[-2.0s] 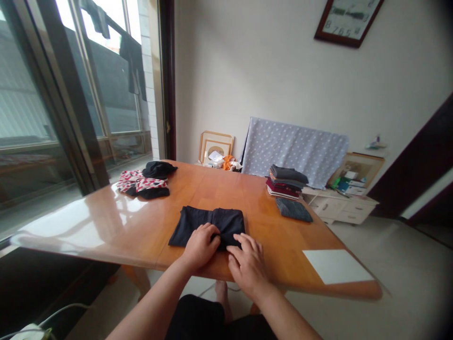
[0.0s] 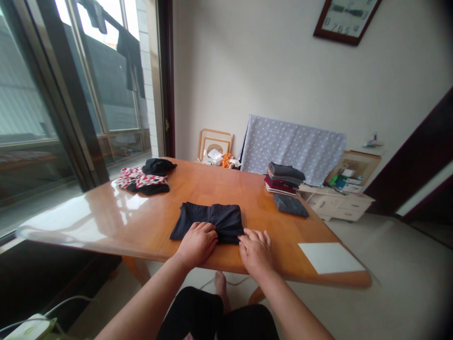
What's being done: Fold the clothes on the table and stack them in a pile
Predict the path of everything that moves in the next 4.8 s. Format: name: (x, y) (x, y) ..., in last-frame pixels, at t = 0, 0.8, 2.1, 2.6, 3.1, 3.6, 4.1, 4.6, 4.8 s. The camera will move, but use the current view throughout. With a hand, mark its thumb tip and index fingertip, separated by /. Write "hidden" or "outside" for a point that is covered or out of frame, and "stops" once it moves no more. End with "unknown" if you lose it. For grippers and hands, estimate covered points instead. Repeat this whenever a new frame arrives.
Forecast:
navy folded garment: (210, 220) (207, 220) (207, 223) (212, 221) (228, 225) (226, 223) (227, 223) (227, 223) (229, 220)
left hand: (216, 240)/(217, 243) (214, 236)/(218, 234) (192, 223)/(187, 222) (197, 212)/(195, 205) (231, 211)/(229, 202) (213, 213)/(216, 204) (227, 200)/(226, 195) (224, 211)/(227, 209) (236, 228)/(235, 221)
right hand: (243, 243)/(237, 239) (239, 224)/(233, 222) (220, 229)/(219, 220) (224, 227)/(224, 216) (237, 230)/(233, 218) (239, 224)/(236, 227) (244, 226)/(240, 232) (239, 227)/(238, 233) (243, 232)/(241, 237)

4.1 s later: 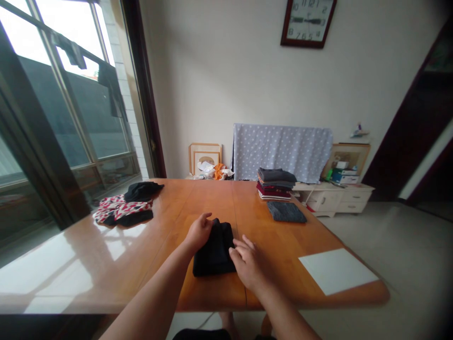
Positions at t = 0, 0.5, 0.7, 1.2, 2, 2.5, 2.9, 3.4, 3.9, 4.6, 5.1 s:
navy folded garment: (215, 249) (214, 250) (215, 245) (218, 245) (219, 244) (219, 242) (220, 244) (219, 244) (218, 247) (218, 243) (228, 245)
left hand: (213, 221)/(212, 215) (209, 236)/(214, 232) (222, 257)/(222, 246) (225, 263)/(228, 248) (226, 269)/(233, 253) (229, 266)/(235, 255) (231, 262)/(236, 255) (230, 265)/(236, 255) (233, 277)/(235, 257) (225, 265)/(227, 251) (217, 229)/(218, 224)
right hand: (233, 251)/(230, 259) (228, 253)/(227, 260) (233, 257)/(232, 264) (240, 240)/(236, 235) (228, 225)/(228, 226) (229, 225)/(230, 229) (233, 225)/(232, 222) (226, 229)/(223, 225) unknown

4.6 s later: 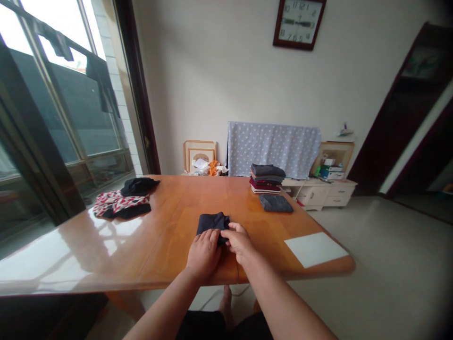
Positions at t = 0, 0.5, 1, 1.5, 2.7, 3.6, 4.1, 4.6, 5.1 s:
navy folded garment: (213, 229) (223, 227) (222, 243) (221, 243) (220, 244) (226, 242) (223, 245) stops
left hand: (219, 246)/(222, 235) (212, 212)/(214, 209) (204, 231)/(208, 230) (206, 226)/(206, 223) (207, 226)/(206, 229) (218, 227)/(219, 226) (224, 241)/(221, 229) (213, 234)/(212, 225) (191, 235)/(188, 242)
right hand: (222, 231)/(228, 224) (242, 226)/(237, 218) (241, 232)/(238, 226) (239, 231)/(237, 223) (235, 229)/(233, 223) (237, 222)/(233, 217) (227, 236)/(225, 225) (235, 228)/(234, 221) (251, 228)/(249, 227)

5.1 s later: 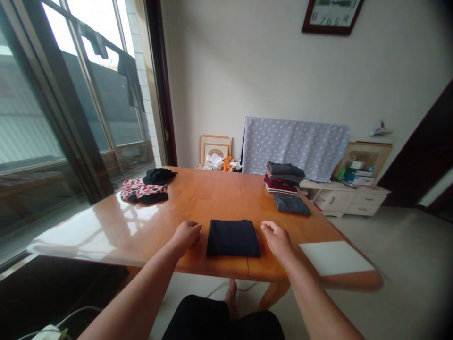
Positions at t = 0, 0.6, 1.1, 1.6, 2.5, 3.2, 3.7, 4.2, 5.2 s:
navy folded garment: (233, 238) (230, 237) (231, 237) (230, 235) (234, 238) (233, 234) (247, 212) (276, 201) (293, 200)
left hand: (204, 226)/(201, 232) (221, 233)/(215, 231) (221, 231)/(218, 230) (225, 225)/(222, 225) (225, 228)/(223, 221) (221, 219)/(219, 221) (241, 196)/(236, 195) (265, 187)/(262, 188) (281, 189)/(282, 192)
right hand: (264, 226)/(261, 225) (243, 238)/(243, 234) (244, 238)/(244, 233) (245, 239)/(244, 233) (238, 236)/(235, 209) (247, 225)/(245, 221) (269, 215)/(261, 209) (291, 204)/(285, 197) (310, 197)/(311, 195)

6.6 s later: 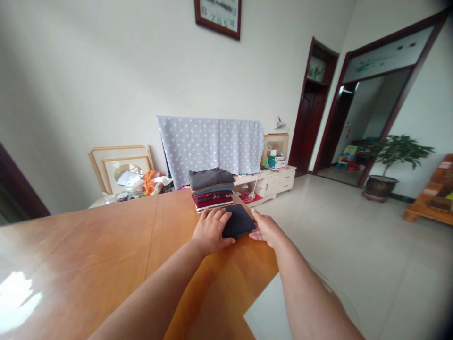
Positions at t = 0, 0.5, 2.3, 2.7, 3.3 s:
left hand: (233, 240)/(233, 217) (229, 237)/(232, 221) (224, 214)/(222, 209) (225, 208)/(225, 206) (241, 215)/(235, 207)
right hand: (251, 211)/(252, 219) (243, 218)/(246, 220) (248, 216)/(248, 214) unknown

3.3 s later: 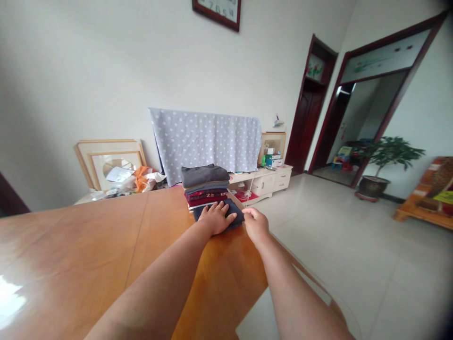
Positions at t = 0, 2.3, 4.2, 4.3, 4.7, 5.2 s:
left hand: (236, 215)/(230, 206) outside outside outside unknown
right hand: (247, 215)/(242, 212) (77, 339)/outside unknown

